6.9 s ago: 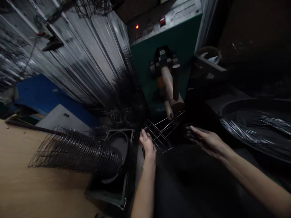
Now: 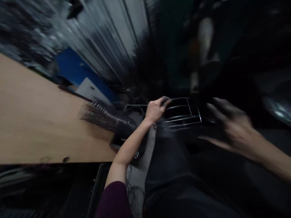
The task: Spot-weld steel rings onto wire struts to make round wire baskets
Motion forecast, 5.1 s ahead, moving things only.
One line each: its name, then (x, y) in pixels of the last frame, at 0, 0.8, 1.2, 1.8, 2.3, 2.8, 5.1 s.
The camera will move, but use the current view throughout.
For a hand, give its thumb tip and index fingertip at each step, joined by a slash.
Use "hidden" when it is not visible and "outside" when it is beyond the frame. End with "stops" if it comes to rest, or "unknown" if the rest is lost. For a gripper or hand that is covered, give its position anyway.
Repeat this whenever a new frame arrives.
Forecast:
curved wire basket frame: (180, 114) (216, 137) (222, 132) (233, 137) (219, 135) (208, 108) (218, 99)
short curved wire strut: hidden hidden hidden hidden (225, 97) (215, 88) hidden
left hand: (175, 102)/(173, 104) (197, 139)/(204, 121) (203, 124)/(201, 112) (261, 110)/(267, 112) (212, 128)/(204, 116) (202, 111)/(191, 92) (279, 128)/outside
right hand: (197, 134)/(201, 106) outside outside (290, 103)/(262, 107) (217, 103)/(216, 110) (213, 81)/(209, 81) outside

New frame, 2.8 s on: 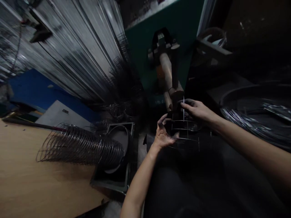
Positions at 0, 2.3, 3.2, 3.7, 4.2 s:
curved wire basket frame: (183, 129) (189, 122) (177, 125) (177, 125) (174, 124)
short curved wire strut: hidden hidden (209, 100) (171, 106) hidden
left hand: (179, 132)/(165, 115) (241, 147)/(259, 137) (190, 132)/(189, 127) (164, 122)/(156, 109) (163, 120)/(152, 107)
right hand: (181, 103)/(178, 103) outside (202, 113)/(200, 116) (173, 94)/(176, 100) (174, 96)/(176, 98)

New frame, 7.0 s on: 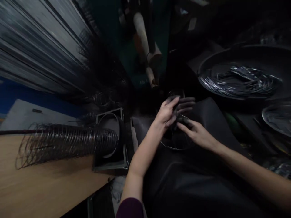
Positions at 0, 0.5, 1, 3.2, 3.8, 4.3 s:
curved wire basket frame: (176, 130) (176, 127) (177, 128) (160, 96) (156, 96) (160, 97)
short curved wire strut: hidden (181, 106) hidden (162, 80) (161, 81) (160, 82)
left hand: (181, 95)/(181, 97) (170, 90)/(172, 88) (176, 139)/(177, 128) unknown
right hand: (180, 120)/(176, 114) (175, 125)/(177, 127) unknown

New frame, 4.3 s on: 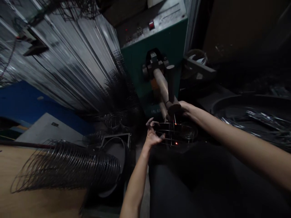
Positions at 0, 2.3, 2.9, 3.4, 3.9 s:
curved wire basket frame: hidden hidden (208, 207) (202, 185) (201, 184)
left hand: (165, 134)/(154, 119) (182, 151)/(191, 146) (170, 140)/(173, 136) (166, 126)/(168, 123) (166, 124)/(167, 124)
right hand: (168, 104)/(172, 106) (212, 155)/(200, 145) (198, 138)/(180, 130) (191, 126)/(179, 119) (191, 124)/(178, 119)

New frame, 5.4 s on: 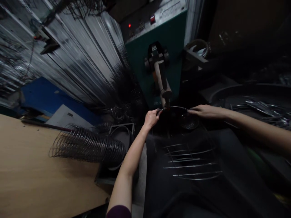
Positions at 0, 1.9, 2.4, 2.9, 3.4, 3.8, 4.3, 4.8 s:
curved wire basket frame: (186, 148) (178, 118) (169, 120) (166, 120) (162, 119) (162, 119) (161, 120) (159, 120)
left hand: (162, 112)/(163, 112) (156, 122)/(159, 127) (150, 122)/(153, 125) unknown

